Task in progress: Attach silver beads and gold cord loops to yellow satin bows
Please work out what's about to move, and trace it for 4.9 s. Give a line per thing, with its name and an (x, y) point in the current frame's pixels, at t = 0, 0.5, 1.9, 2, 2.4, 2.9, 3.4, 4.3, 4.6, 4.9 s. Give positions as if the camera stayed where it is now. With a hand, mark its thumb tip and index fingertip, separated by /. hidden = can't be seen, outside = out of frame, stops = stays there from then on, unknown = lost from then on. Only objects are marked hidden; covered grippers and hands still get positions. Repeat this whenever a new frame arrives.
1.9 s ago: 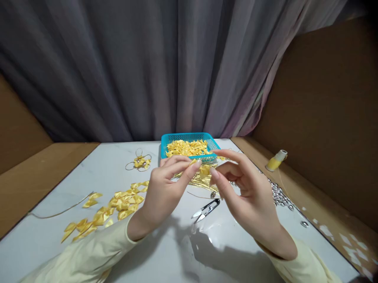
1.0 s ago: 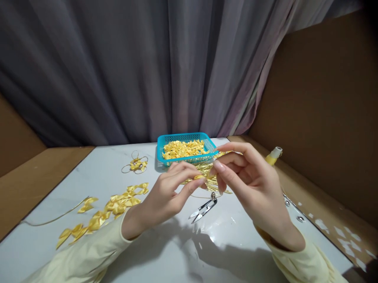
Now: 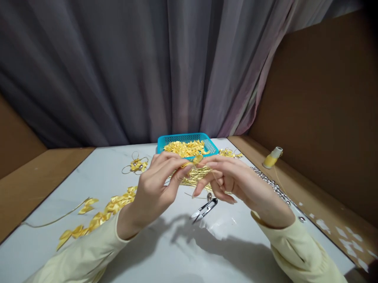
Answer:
yellow satin bow: (194, 161) (194, 161) (185, 156) (185, 156) (181, 153) (183, 153) (195, 164) (197, 168) (199, 173) (201, 172)
silver bead: (210, 197) (215, 204) hidden hidden (179, 172) (186, 161) (193, 172) (195, 176) (198, 177) (201, 178)
left hand: (186, 168)/(191, 172) (187, 171)/(192, 173) (180, 167)/(185, 175) (180, 166)/(185, 175) (177, 163)/(182, 168) (177, 163)/(180, 172) (181, 171)/(192, 172) (183, 176)/(193, 177) (186, 181)/(194, 183) (192, 177)/(192, 188)
right hand: (209, 163)/(199, 169) (201, 173)/(191, 177) (198, 177)/(199, 184) (198, 178)/(198, 185) (208, 193)/(208, 199) (217, 190)/(216, 196) (204, 191)/(196, 163) (201, 180)/(194, 175) (195, 187)/(195, 181) (198, 185)/(204, 185)

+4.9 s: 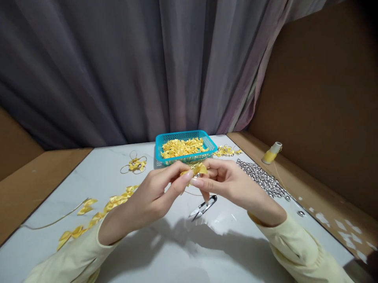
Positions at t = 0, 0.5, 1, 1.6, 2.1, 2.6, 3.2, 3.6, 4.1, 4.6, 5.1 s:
yellow satin bow: (197, 171) (198, 181) (196, 172) (187, 177) (193, 191) (191, 193) (197, 175) (193, 175) (199, 185) (203, 183) (198, 179)
silver bead: (197, 177) (197, 185) (192, 179) (186, 181) (192, 197) (185, 197) (194, 178) hidden hidden hidden (197, 191)
left hand: (188, 176)/(189, 188) (193, 179)/(187, 200) (193, 170)/(191, 187) (187, 169)/(178, 192) (196, 187)/(186, 203) (195, 178)/(190, 192) (189, 178)/(166, 205) (194, 181)/(188, 204) (201, 191)/(197, 207) (204, 183)/(198, 206) (207, 181)/(198, 198)
right hand: (193, 184)/(200, 184) (194, 197)/(206, 194) (194, 188)/(205, 192) (200, 182)/(215, 188) (198, 183)/(206, 198) (202, 173)/(209, 196) (203, 174)/(211, 191) (202, 178)/(209, 195) (198, 177)/(207, 194) (201, 171)/(210, 189) (205, 168)/(207, 181)

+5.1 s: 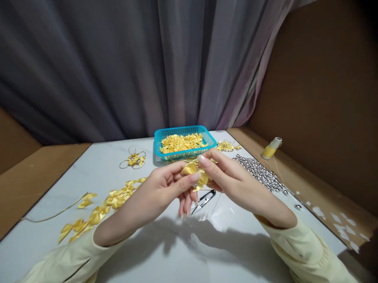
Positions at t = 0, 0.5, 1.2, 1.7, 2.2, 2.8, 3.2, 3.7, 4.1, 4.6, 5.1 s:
yellow satin bow: (196, 173) (194, 170) (200, 181) (198, 180) (196, 181) (196, 187) (198, 175) (198, 178) (198, 182) (196, 183) (195, 172)
silver bead: (194, 185) (188, 178) (194, 189) (188, 184) (186, 180) (188, 190) (191, 182) (200, 192) (201, 194) (198, 194) (194, 180)
needle with thin thread: hidden (204, 175) (203, 174) (204, 174) (203, 174) (203, 182) (203, 172) (201, 172) (199, 173) (198, 173) (200, 164)
left hand: (204, 175)/(195, 191) (193, 167)/(191, 180) (205, 177)/(202, 182) (197, 172)/(197, 180) (194, 173)/(195, 179) (196, 173)/(195, 185) (198, 166)/(196, 177) (198, 174)/(198, 181) (198, 177)/(198, 184) (197, 181)/(198, 188) (198, 170)/(198, 178)
right hand: (202, 162)/(204, 175) (203, 180)/(206, 187) (206, 177)/(206, 189) (205, 179)/(210, 192) (206, 179)/(208, 191) (213, 184)/(212, 196) (209, 177)/(209, 188) (201, 176)/(205, 186) (199, 176)/(206, 186) (197, 175)/(206, 185) (201, 167)/(207, 172)

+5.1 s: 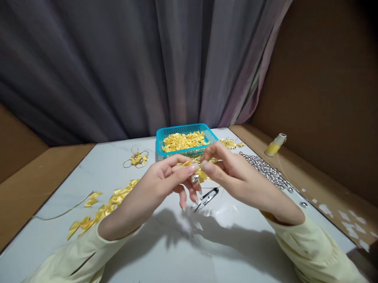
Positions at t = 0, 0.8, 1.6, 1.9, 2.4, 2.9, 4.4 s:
yellow satin bow: (196, 171) (195, 170) (199, 173) (199, 172) (195, 167) (191, 159) (171, 154)
needle with thin thread: (200, 163) hidden hidden hidden hidden (201, 160) (261, 194)
left hand: (198, 168)/(199, 177) (201, 179)/(200, 178) (202, 175)/(199, 189) (203, 171)/(203, 183) (201, 177)/(200, 158) (191, 156)/(192, 174) (175, 148)/(181, 158)
right hand: (202, 165)/(207, 170) (200, 163)/(212, 181) (198, 165)/(210, 182) (199, 161)/(206, 180) (197, 157)/(206, 175) (205, 159)/(201, 162) (286, 207)/(285, 191)

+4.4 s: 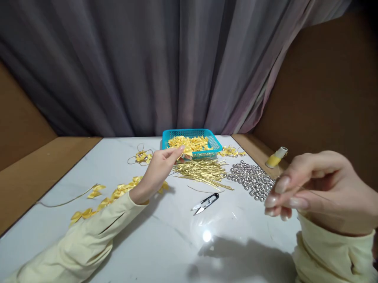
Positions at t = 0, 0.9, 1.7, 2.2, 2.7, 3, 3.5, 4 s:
yellow satin bow: (182, 153) (175, 185) (180, 182) (183, 180) stops
short gold cord: (202, 191) (196, 191) (195, 173) (191, 190) (195, 181) (194, 191) (195, 190) (194, 195)
left hand: (186, 148)/(190, 158) (175, 180)/(177, 194) (188, 191)/(197, 177) (188, 199)/(206, 180) (192, 180)/(192, 196) (194, 202)/(194, 214) (194, 196)/(196, 198) (193, 200)/(188, 208)
right hand: (292, 206)/(293, 190) (198, 191)/(198, 191) (204, 173)/(201, 170) (206, 176)/(204, 173) (205, 181)/(202, 178) (203, 193)/(194, 189) (205, 194)/(194, 193) (201, 202)/(191, 190)

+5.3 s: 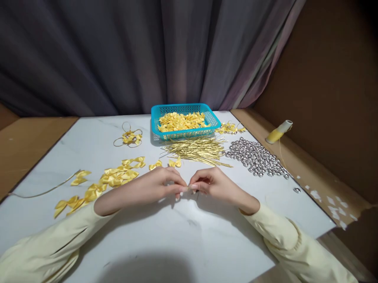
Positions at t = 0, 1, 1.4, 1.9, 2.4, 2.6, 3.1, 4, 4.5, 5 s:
short gold cord: (189, 189) (191, 187) (190, 191) (191, 195) (191, 196) (192, 195) (192, 194) (186, 178) (189, 181) (191, 182)
left hand: (186, 190)/(183, 201) (187, 188)/(180, 199) (187, 193)/(186, 202) (188, 197)/(189, 205) (191, 201)/(189, 212) (191, 197)/(188, 207) (191, 195)/(190, 207) (186, 179)/(186, 186) (187, 176)/(183, 179) (192, 182)/(189, 182)
right hand: (192, 187)/(191, 191) (193, 184)/(191, 191) (191, 194)/(192, 196) (193, 199)/(195, 199) (194, 202)/(195, 201) (195, 197)/(195, 198) (194, 197)/(194, 198) (195, 181)/(188, 179) (197, 185)/(190, 178) (202, 182)/(193, 184)

